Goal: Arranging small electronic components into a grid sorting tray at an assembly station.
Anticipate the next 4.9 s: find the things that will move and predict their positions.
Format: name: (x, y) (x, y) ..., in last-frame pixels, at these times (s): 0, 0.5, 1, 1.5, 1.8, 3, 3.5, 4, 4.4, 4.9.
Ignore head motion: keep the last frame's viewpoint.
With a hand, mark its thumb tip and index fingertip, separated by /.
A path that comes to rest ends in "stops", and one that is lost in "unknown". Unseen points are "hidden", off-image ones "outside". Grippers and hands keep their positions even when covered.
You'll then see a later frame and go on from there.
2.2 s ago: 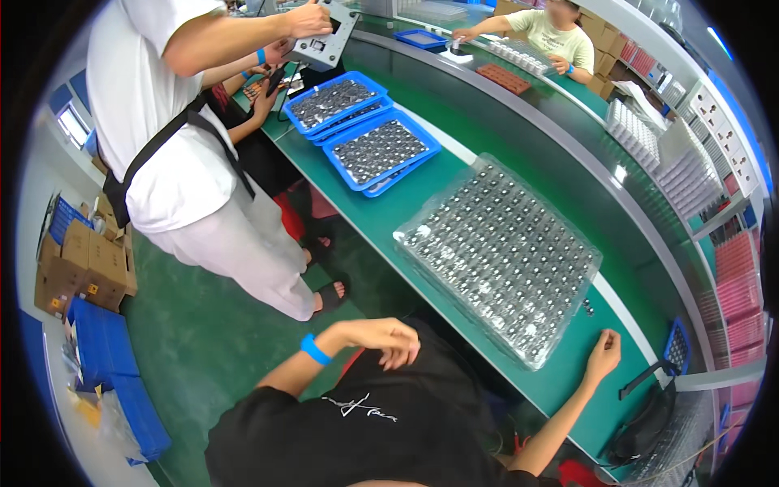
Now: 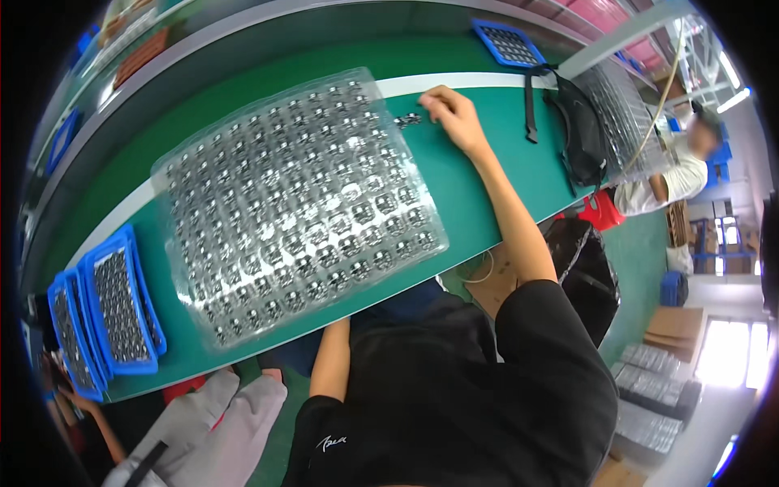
blue tray of gray casings: (509, 45) (509, 45) (509, 45) (509, 45) (498, 44) (326, 195) (324, 226) (332, 230) stops
small black circuit board: (400, 122) (400, 122) (400, 122) hidden hidden hidden hidden (394, 116) (395, 93) (256, 206)
small black circuit board: (414, 118) (402, 118) (392, 128) hidden hidden hidden hidden (395, 117) (402, 117) (283, 187)
left hand: (103, 416)/(100, 396) (372, 298)/(366, 276) (432, 182)/(425, 204) (453, 34)/(435, 44) (443, 32)/(432, 42) (240, 232)/(234, 227) (245, 263)/(237, 262) (391, 110)/(389, 92) (392, 98)/(384, 93) (243, 225)/(241, 211)
right hand: (418, 103)/(416, 103) (402, 130)/(398, 114) (387, 139)/(390, 127) (374, 142)/(370, 137) (377, 143)/(374, 137) (396, 121)/(394, 112) (393, 117)/(397, 108) (401, 123)/(403, 118) (409, 121)/(411, 117) (308, 183)/(294, 178)

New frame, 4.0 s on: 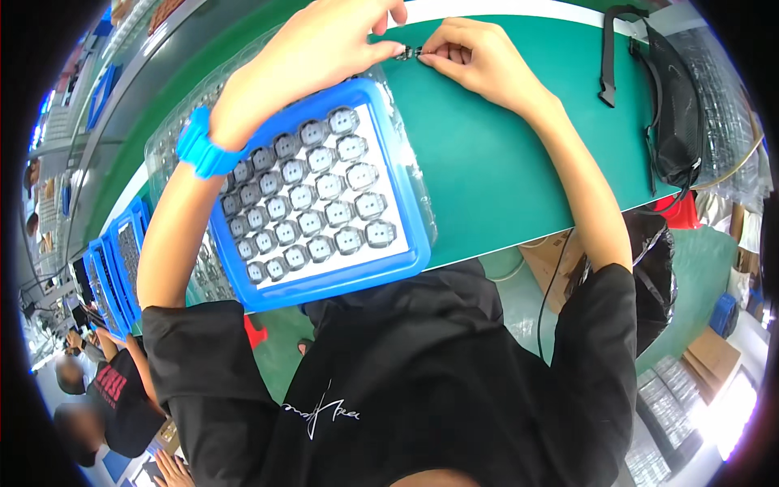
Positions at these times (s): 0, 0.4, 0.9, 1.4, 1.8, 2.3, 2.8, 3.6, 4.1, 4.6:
small black circuit board: (404, 52) (376, 23) (227, 182) (229, 188) (218, 201) (240, 180) (242, 182) (232, 189) stops
small black circuit board: (419, 51) (429, 51) (238, 167) (242, 176) (258, 151) (247, 174) (232, 181) (249, 175) stops
small black circuit board: hidden hidden hidden hidden hidden hidden hidden hidden (307, 36) (200, 191)
small black circuit board: hidden hidden hidden hidden hidden hidden hidden hidden (336, 22) (251, 172)
left hand: (396, 44)/(394, 19) (365, 32)/(355, 26) (213, 205)/(207, 192) (218, 197)/(214, 187) (207, 202)/(199, 195) (229, 195)/(227, 186) (226, 200)/(226, 187) (224, 221)/(217, 179) (302, 33)/(295, 26) (196, 203)/(191, 194)
right hand: (427, 60)/(431, 52) (440, 56)/(444, 51) (264, 161)/(243, 158) (264, 167)/(244, 167) (278, 140)/(260, 141) (247, 158)/(235, 158) (248, 175)/(241, 170) (378, 97)/(359, 80) (346, 21)/(347, 13) (291, 164)/(270, 155)

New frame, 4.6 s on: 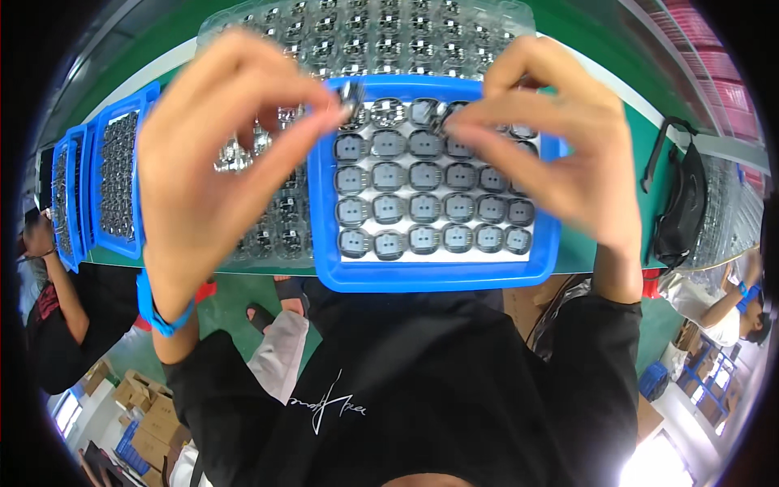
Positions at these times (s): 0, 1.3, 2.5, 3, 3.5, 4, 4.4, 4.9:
small black circuit board: (349, 96) (354, 148) (348, 143) stops
small black circuit board: (438, 117) (379, 145) (385, 140) stops
small black circuit board: hidden hidden outside (351, 178) stops
small black circuit board: hidden hidden outside (383, 177) stops
small black circuit board: hidden hidden hidden hidden hidden hidden outside (352, 216)
small black circuit board: hidden hidden hidden hidden hidden hidden outside (386, 212)
left hand: (318, 108)/(328, 92) (323, 166)/(336, 147) outside (322, 201)/(330, 185) (332, 197)/(335, 182) (322, 45)/(312, 38) outside (331, 244)/(332, 226)
right hand: (474, 134)/(471, 113) (394, 165)/(401, 156) outside (411, 188)/(407, 173) (405, 186)/(406, 174) (423, 48)/(423, 32) outside (421, 230)/(412, 217)

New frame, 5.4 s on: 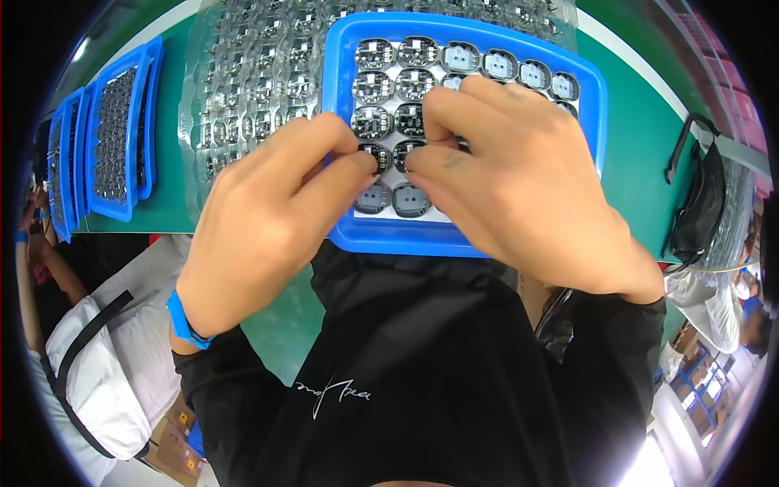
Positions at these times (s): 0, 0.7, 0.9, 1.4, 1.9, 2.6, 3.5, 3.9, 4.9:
small black circuit board: hidden outside outside (356, 212) (370, 199) stops
small black circuit board: hidden outside outside (431, 218) (405, 202) (402, 198) (412, 196) stops
small black circuit board: hidden hidden hidden hidden hidden hidden outside (462, 63) (470, 64)
small black circuit board: hidden hidden hidden hidden hidden hidden outside (510, 69) (509, 72)
left hand: (353, 193)/(361, 168) outside outside (331, 243)/(332, 218) (344, 222)/(351, 203) (348, 221)/(355, 203) outside (428, 63)/(438, 44) (436, 69)/(451, 50)
right hand: (434, 180)/(436, 167) outside outside (477, 234)/(469, 209) (440, 222)/(439, 209) (437, 222)/(437, 212) outside (523, 71)/(528, 59) (516, 77)/(513, 63)

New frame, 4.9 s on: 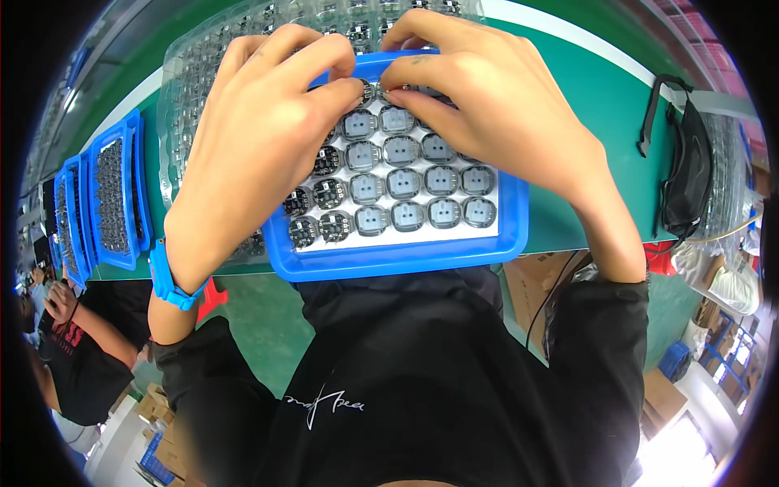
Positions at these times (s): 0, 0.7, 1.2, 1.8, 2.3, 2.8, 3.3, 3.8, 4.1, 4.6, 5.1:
small black circuit board: hidden hidden hidden (420, 6) (365, 22) (359, 123) (362, 123) (361, 123) hidden hidden hidden
small black circuit board: hidden hidden hidden (450, 5) (430, 85) (392, 120) (392, 120) (397, 119) (403, 120) (401, 121) hidden
left hand: (340, 106)/(346, 86) (362, 103)/(342, 87) (333, 126)/(342, 101) (415, 3)/outside (343, 40)/(341, 15) (334, 145)/(342, 125) (340, 146)/(346, 126) (355, 145)/(362, 108) (370, 142)/(382, 117) (375, 138)/(391, 112) (307, 56)/(300, 42)
right hand: (405, 91)/(406, 78) (411, 88)/(408, 78) (411, 113)/(408, 91) (473, 8)/outside (466, 104)/(457, 74) (421, 137)/(411, 117) (412, 136)/(412, 119) (425, 139)/(414, 112) (484, 105)/(472, 84) (480, 101)/(468, 85) (357, 37)/(364, 27)

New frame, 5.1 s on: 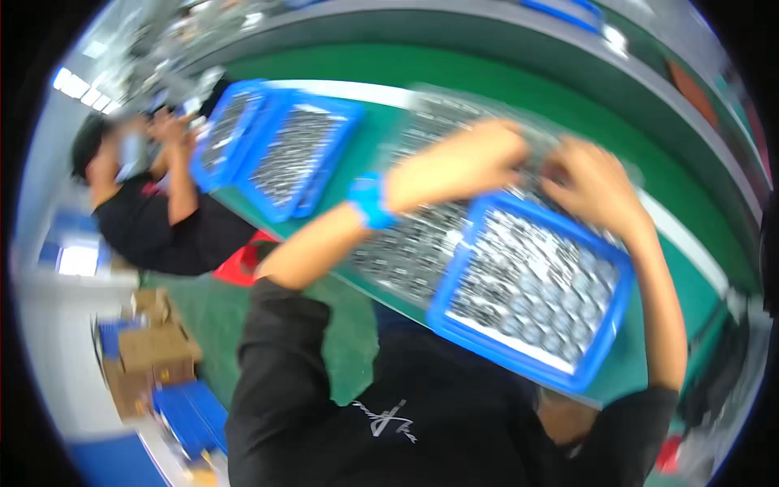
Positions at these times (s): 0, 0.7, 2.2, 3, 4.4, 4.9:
small black circuit board: hidden hidden hidden (556, 178) (514, 301) (504, 302)
small black circuit board: hidden hidden hidden (574, 187) (534, 310) (528, 312)
left hand: (513, 179)/(512, 164) (523, 172)/(520, 166) (503, 286)/(518, 277) (558, 184)/(551, 173) (489, 311)/(510, 297) (604, 208)/(595, 191)
right hand: (550, 187)/(556, 180) (549, 180)/(555, 177) (552, 311)/(557, 297) (593, 200)/(596, 196) (542, 336)/(546, 320) (627, 225)/(630, 219)

